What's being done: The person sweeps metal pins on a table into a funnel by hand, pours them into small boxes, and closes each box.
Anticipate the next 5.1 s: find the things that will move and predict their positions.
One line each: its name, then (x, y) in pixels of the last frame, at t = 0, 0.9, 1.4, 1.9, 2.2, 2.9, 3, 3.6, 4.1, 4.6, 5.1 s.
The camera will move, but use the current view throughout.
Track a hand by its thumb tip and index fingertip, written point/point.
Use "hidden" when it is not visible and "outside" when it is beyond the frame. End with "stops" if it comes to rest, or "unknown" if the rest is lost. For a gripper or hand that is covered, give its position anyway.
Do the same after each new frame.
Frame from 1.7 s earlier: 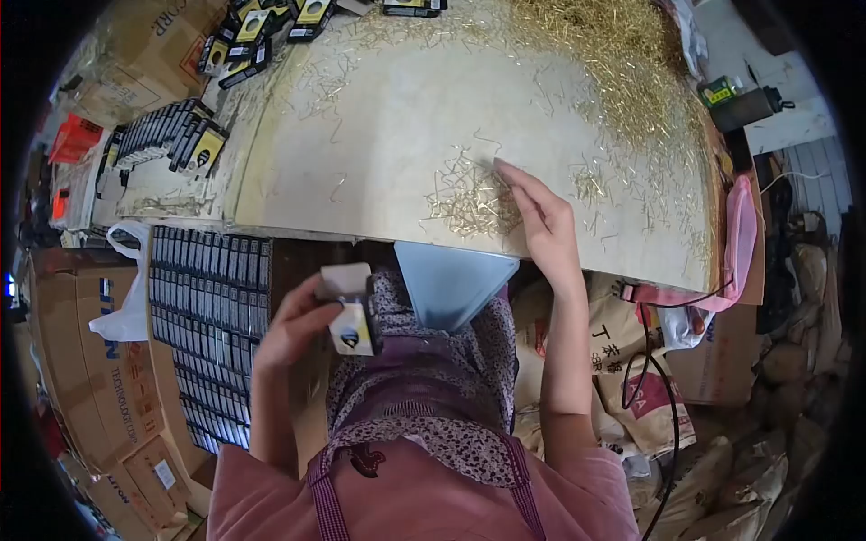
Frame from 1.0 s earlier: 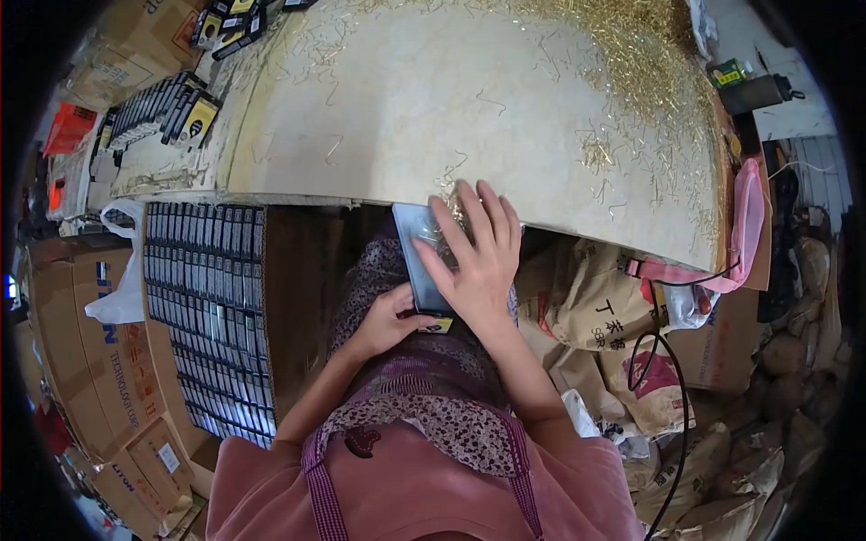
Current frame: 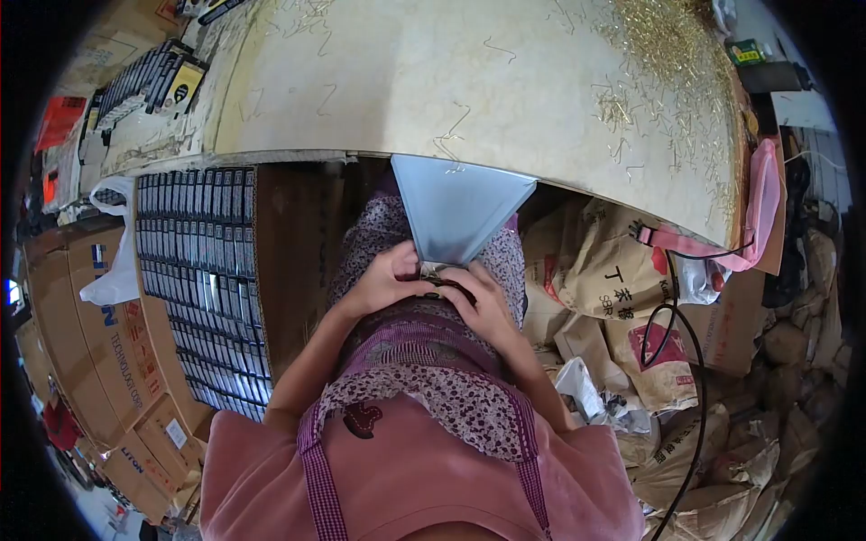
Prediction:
small black and yellow box: (436, 280) (454, 279) (459, 282) (448, 293) (445, 288) (444, 298) (446, 299) (447, 307) (191, 79) (192, 87) (193, 96)
small black and yellow box: (214, 5) (214, 5) (214, 5) (214, 5) (214, 5) (214, 5) (214, 5) (214, 5) (214, 5) outside (283, 74)
bunch of gold metal pins: hidden hidden hidden hidden hidden hidden hidden hidden hidden outside (472, 111)
left hand: (454, 288)/(466, 257) (463, 308)/(473, 251) (455, 305)/(466, 272) (453, 309)/(464, 276) (452, 308)/(462, 272) (452, 307)/(461, 280) (453, 305)/(463, 278) (459, 308)/(467, 290) (224, 79)/(218, 53) outside (313, 127)/(344, 78)
right hand: (469, 292)/(466, 277) (501, 288)/(498, 276) (487, 284)/(491, 267) (487, 295)/(487, 272) (483, 296)/(478, 272) (490, 284)/(485, 269) (487, 287)/(482, 276) (488, 303)/(487, 297) (408, 103)/(414, 55) (488, 15)/outside (538, 112)/(525, 85)

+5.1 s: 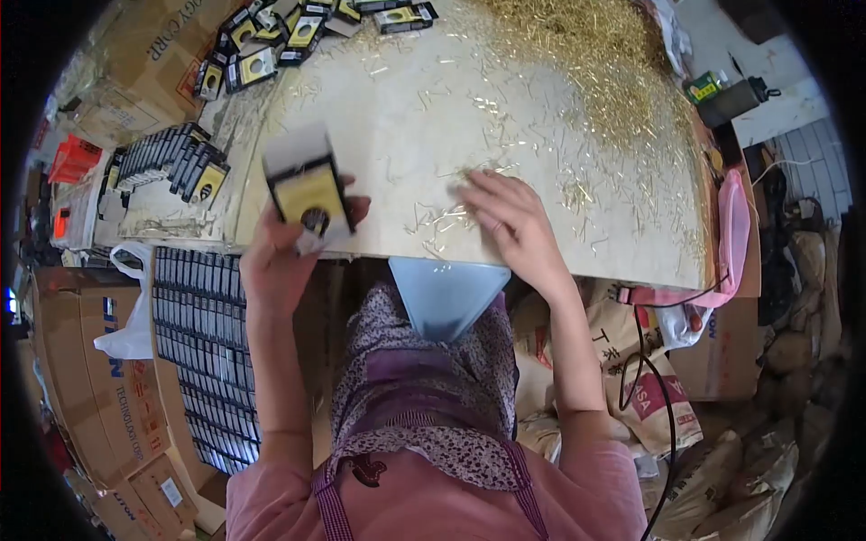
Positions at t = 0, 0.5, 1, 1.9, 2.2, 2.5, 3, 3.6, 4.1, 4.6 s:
small black and yellow box: (310, 193) (398, 336) (439, 356) (441, 358) (440, 361) (441, 362) (441, 364) (450, 363) (446, 372) (440, 362)
bunch of gold metal pins: (460, 203) (454, 210) (450, 254) (443, 340) hidden hidden hidden hidden hidden hidden
left hand: (325, 225)/(349, 179) (418, 342)/(417, 318) (455, 363)/(462, 335) (454, 366)/(459, 329) (453, 366)/(458, 332) (460, 357)/(461, 327) (461, 361)/(461, 328) (449, 386)/(459, 366) (455, 374)/(461, 353) (453, 377)/(446, 355)
right hand: (517, 200)/(505, 175) (490, 175)/(495, 139) (443, 279)/(451, 223) (472, 354)/(474, 331) (469, 361)/(471, 337) (475, 369)/(481, 342) (479, 361)/(482, 338) (483, 381)/(474, 370) (485, 362)/(477, 353) (498, 359)/(495, 341)

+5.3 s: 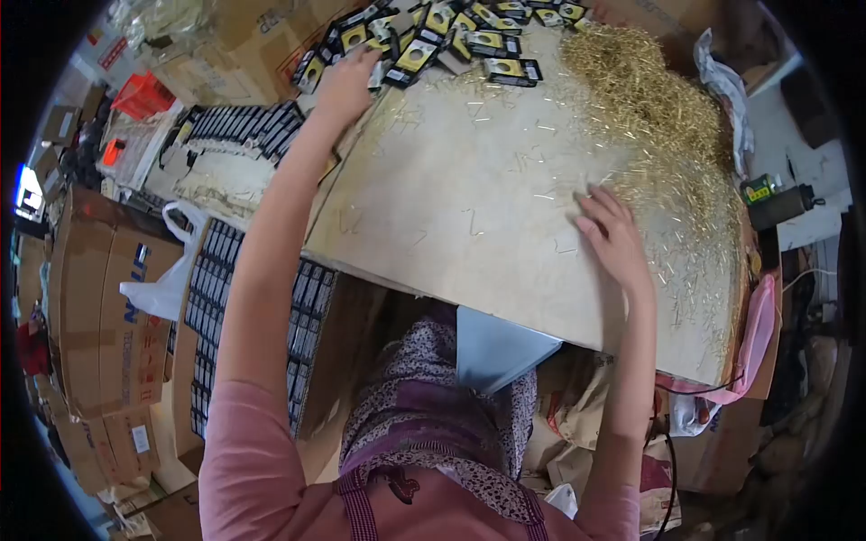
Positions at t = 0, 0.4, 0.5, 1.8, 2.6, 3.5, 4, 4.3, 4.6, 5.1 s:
small black and yellow box: (368, 72) (397, 68) (402, 105) (456, 401) (459, 391) (462, 406) (463, 412) (453, 370) (410, 298) (332, 153)
bunch of gold metal pins: (605, 193) (605, 230) (577, 233) (489, 341) (458, 383) hidden hidden hidden hidden hidden
left hand: (396, 92)/(397, 64) (433, 81)/(408, 65) (423, 83)/(425, 74) (468, 409)/(483, 383) (471, 402)/(486, 375) (460, 422)/(478, 398) (472, 423)/(483, 406) (456, 374)/(472, 359) (381, 131)/(380, 102) (451, 70)/(430, 68)
right hand: (599, 216)/(599, 195) (615, 265)/(614, 242) (619, 269)/(618, 245) (512, 384)/(513, 363) (494, 406)/(495, 385) (497, 416)/(491, 401) (500, 417)/(499, 409) (519, 403)/(525, 387) (556, 293)/(588, 255) (588, 234)/(599, 203)

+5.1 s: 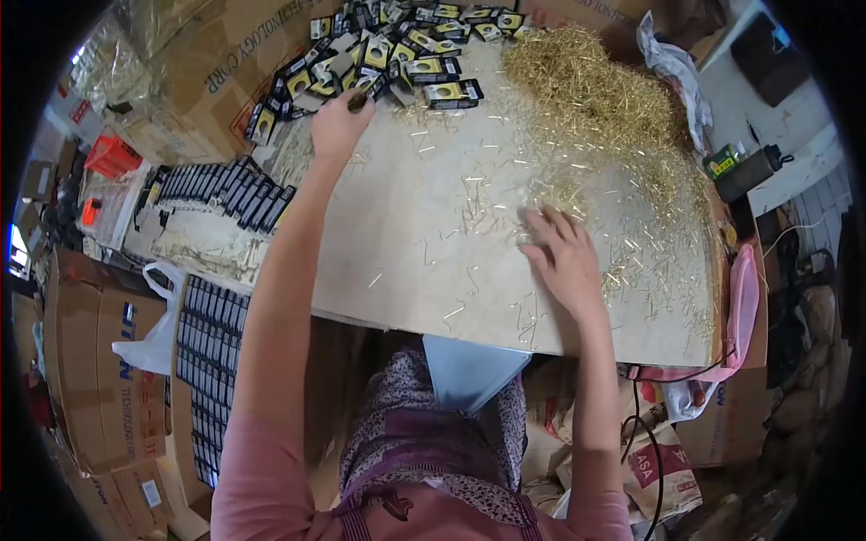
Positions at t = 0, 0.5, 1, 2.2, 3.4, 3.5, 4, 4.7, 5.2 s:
small black and yellow box: (363, 92) (330, 315) (431, 404) (448, 425) (451, 425) (451, 426) (448, 424) (452, 435) (454, 445)
bunch of gold metal pins: (555, 203) (541, 246) (490, 267) (462, 398) hidden hidden hidden hidden hidden
left hand: (399, 105)/(379, 105) (348, 336)/(350, 289) (453, 413)/(462, 391) (473, 412)/(480, 400) (468, 407)/(477, 395) (466, 403)/(475, 391) (468, 409)/(476, 397) (455, 442)/(467, 425) (473, 446)/(477, 421)
right hand: (550, 247)/(557, 214) (563, 265)/(561, 238) (486, 289)/(505, 243) (562, 312)/(566, 305) (500, 393)/(504, 373) (511, 400)/(520, 381) (479, 426)/(478, 408) (491, 431)/(490, 416) (495, 440)/(488, 428)

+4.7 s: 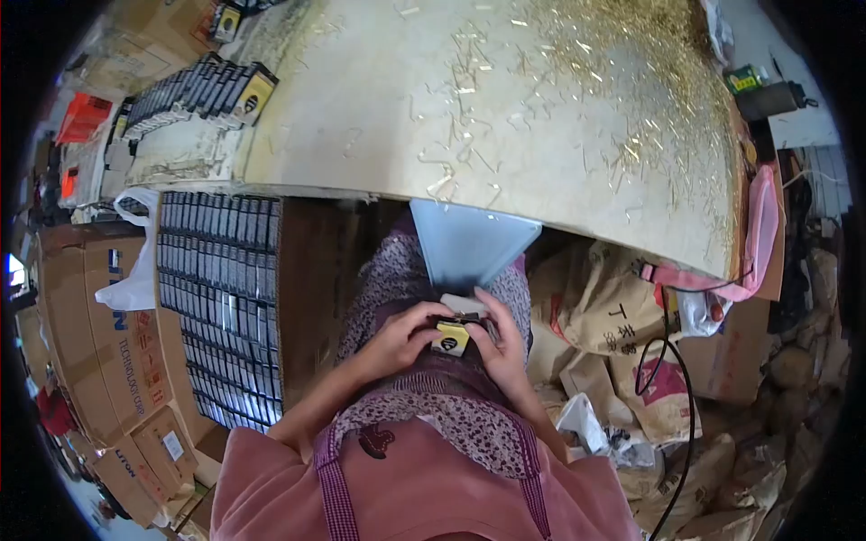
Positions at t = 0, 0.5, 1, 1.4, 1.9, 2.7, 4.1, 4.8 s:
small black and yellow box: (453, 331) (456, 343) (358, 240) (252, 118) stops
small black and yellow box: hidden hidden hidden (275, 7) outside (442, 306) (444, 318) (443, 316)
bunch of gold metal pins: hidden hidden hidden (520, 103) (464, 144) (460, 161) (444, 305) hidden
left hand: (457, 340)/(469, 321) (477, 345)/(481, 317) (311, 36)/(291, 20) outside/(297, 1) outside (462, 319)/(472, 291) (457, 320)/(469, 294) (467, 302)/(472, 283)
right hand: (496, 327)/(494, 309) (500, 338)/(493, 324) (483, 119)/(495, 73) (550, 109)/(552, 85) (529, 151)/(545, 113) (449, 183)/(454, 131) (476, 319)/(478, 299) (560, 200)/(565, 176)

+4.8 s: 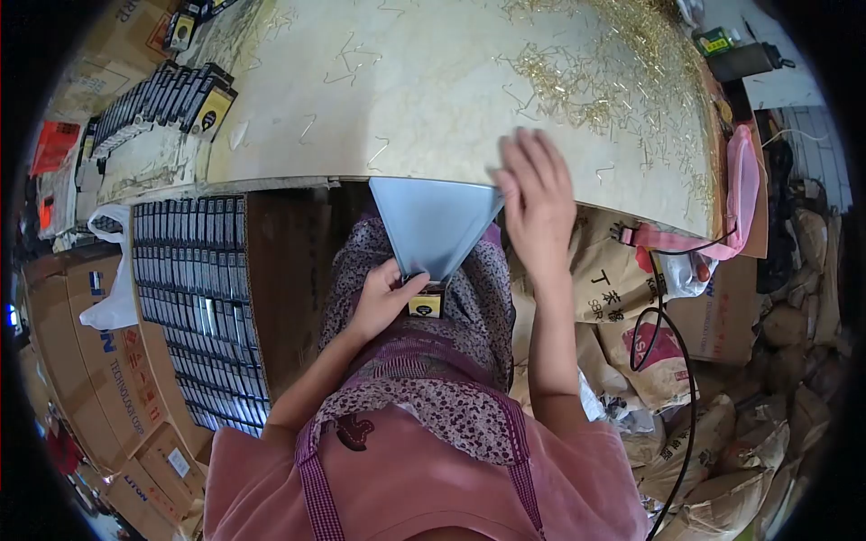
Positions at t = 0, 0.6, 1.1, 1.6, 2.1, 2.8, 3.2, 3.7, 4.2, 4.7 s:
small black and yellow box: (425, 300) (429, 303) (432, 306) (433, 305) (439, 307) (446, 318) (457, 322) (458, 322) (255, 132) (234, 151)
stack of black and yellow boxes: (199, 99) (199, 99) (199, 99) (199, 99) (199, 99) (199, 99) (199, 99) (199, 99) (207, 123) (189, 140)
left hand: (448, 284)/(451, 264) (442, 296)/(454, 273) (441, 315)/(454, 295) (442, 314)/(445, 282) (449, 323)/(450, 285) (459, 326)/(468, 298) (467, 320)/(479, 295) (473, 325)/(481, 295) (268, 104)/(223, 86) (254, 142)/(200, 108)
right hand: (532, 173)/(535, 149) (468, 300)/(465, 285) (471, 310)/(468, 297) (475, 310)/(472, 297) (484, 303)/(478, 284) (491, 305)/(487, 290) (499, 299)/(494, 291) (497, 316)/(492, 303) (541, 117)/(565, 66) (371, 391)/(326, 406)

